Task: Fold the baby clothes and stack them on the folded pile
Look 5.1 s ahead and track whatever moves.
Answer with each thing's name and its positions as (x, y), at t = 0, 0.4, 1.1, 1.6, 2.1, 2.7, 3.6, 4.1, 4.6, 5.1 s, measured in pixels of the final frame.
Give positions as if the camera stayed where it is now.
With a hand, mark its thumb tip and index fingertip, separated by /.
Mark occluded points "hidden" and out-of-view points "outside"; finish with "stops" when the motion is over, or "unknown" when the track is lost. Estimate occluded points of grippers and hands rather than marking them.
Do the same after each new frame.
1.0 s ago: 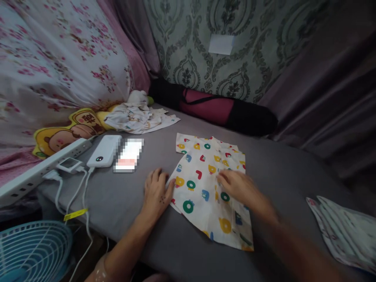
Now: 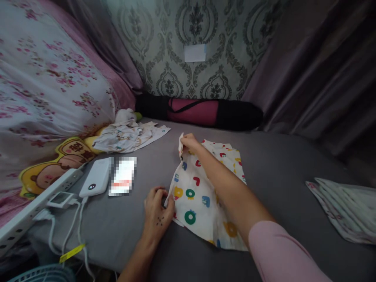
white baby shirt with colorful letters: (206, 188) (221, 192) (222, 193) (225, 191) (225, 191) (225, 191) (225, 191) (225, 191) (224, 189) (221, 176)
left hand: (170, 196)/(169, 198) (193, 206)/(194, 205) (201, 205)/(204, 195) (209, 220)/(210, 197) (208, 211)/(209, 192) (217, 218)/(216, 196) (196, 235)/(203, 220) (185, 234)/(200, 229) (191, 217)/(202, 214) (201, 182)/(198, 187)
right hand: (180, 142)/(178, 142) (208, 140)/(206, 138) (215, 150)/(212, 146) (196, 151)/(198, 144) (204, 148)/(204, 141) (206, 148)/(204, 142) (253, 223)/(244, 216) (268, 256)/(248, 243) (263, 240)/(248, 231) (250, 196)/(245, 192)

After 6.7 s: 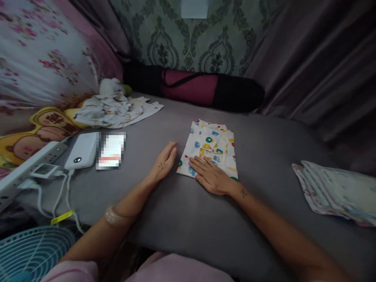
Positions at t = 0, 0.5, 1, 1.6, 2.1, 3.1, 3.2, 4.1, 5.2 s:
white baby shirt with colorful letters: (209, 150) (209, 150) (209, 150) (209, 150) (209, 150) (213, 152) (214, 151) (214, 164) (211, 155)
left hand: (176, 149)/(179, 143) (172, 146)/(177, 143) (193, 156)/(194, 146) (202, 165)/(201, 150) (199, 166)/(198, 151) (191, 174)/(199, 168) (184, 170)/(197, 166) (190, 153)/(189, 151) (192, 136)/(187, 133)
right hand: (196, 177)/(188, 164) (177, 169)/(173, 156) (205, 157)/(206, 144) (217, 162)/(219, 150) (219, 165)/(221, 150) (232, 181)/(220, 169) (235, 181)/(221, 169) (241, 163)/(237, 161) (236, 145)/(235, 148)

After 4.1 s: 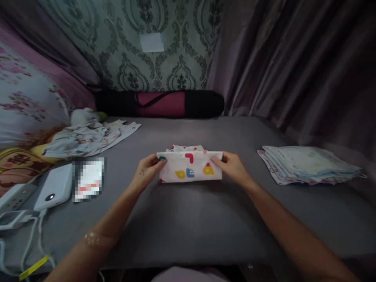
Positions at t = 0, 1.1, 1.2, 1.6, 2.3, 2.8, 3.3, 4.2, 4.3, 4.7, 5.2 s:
left hand: (167, 161)/(167, 159) (170, 146)/(165, 144) (176, 148)/(174, 142) (186, 157)/(185, 148) (186, 157)/(181, 148) (180, 154)/(176, 145) (181, 153)/(176, 146) (168, 156)/(169, 150) (166, 155)/(169, 148) (162, 152)/(165, 147) (160, 150)/(163, 147)
right hand: (211, 158)/(209, 158) (209, 145)/(210, 148) (203, 145)/(203, 142) (188, 157)/(185, 148) (188, 157)/(192, 147) (199, 153)/(201, 145) (199, 153)/(200, 146) (180, 157)/(182, 148) (177, 155)/(180, 147) (170, 154)/(173, 146) (168, 152)/(168, 144)

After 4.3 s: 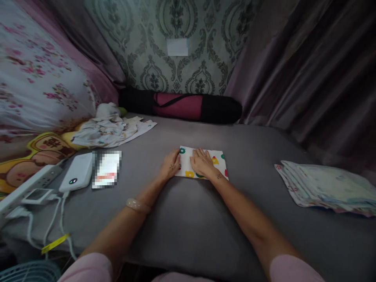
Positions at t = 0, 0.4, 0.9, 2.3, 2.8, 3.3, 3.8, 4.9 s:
left hand: (180, 156)/(182, 150) (177, 153)/(179, 148) (175, 151)/(177, 148) (190, 153)/(190, 148) (191, 155)/(191, 151) (191, 148)/(194, 146) (176, 169)/(187, 164) (200, 158)/(198, 151)
right hand: (191, 158)/(193, 150) (183, 156)/(186, 148) (181, 154)/(182, 146) (214, 153)/(213, 152) (216, 157)/(213, 155) (227, 154)/(222, 149) (235, 182)/(221, 174) (204, 160)/(205, 151)

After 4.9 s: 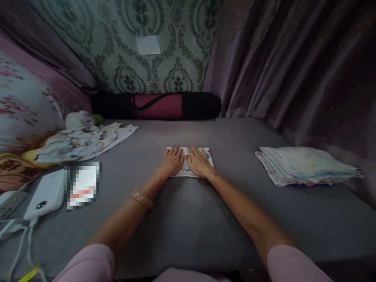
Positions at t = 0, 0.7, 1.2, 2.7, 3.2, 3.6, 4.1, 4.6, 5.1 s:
white baby shirt with colorful letters: (189, 161) (189, 161) (189, 161) (205, 145) (290, 147) (318, 158) (314, 159) (309, 160) (311, 160)
left hand: (184, 156)/(182, 149) (179, 157)/(175, 150) (178, 159)/(174, 152) (217, 129)/(209, 127) (291, 126)/(288, 119) (297, 152)/(293, 144) (300, 164)/(292, 154) (297, 161)/(285, 153) (218, 155)/(214, 151)
right hand: (189, 157)/(189, 148) (198, 157)/(200, 148) (198, 159)/(200, 150) (213, 162)/(210, 160) (309, 174)/(298, 166) (359, 164)/(347, 154) (348, 153)/(339, 146) (318, 146)/(319, 149) (317, 146)/(317, 147)

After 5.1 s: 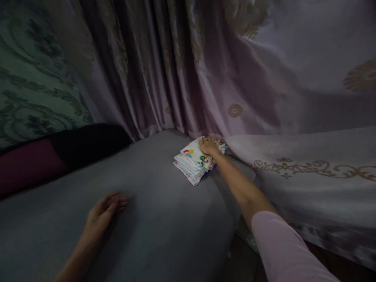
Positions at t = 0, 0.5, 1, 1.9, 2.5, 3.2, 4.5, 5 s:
left hand: (124, 198)/(121, 193) (89, 236)/(95, 228) (85, 238)/(94, 227) (55, 237)/(71, 225) unknown
right hand: (200, 139)/(203, 138) (187, 149)/(188, 147) (183, 155)/(184, 152) (86, 248)/(88, 230) (82, 251)/(87, 231) (83, 249)/(86, 231) (75, 230)/(79, 214) (59, 200)/(67, 197)

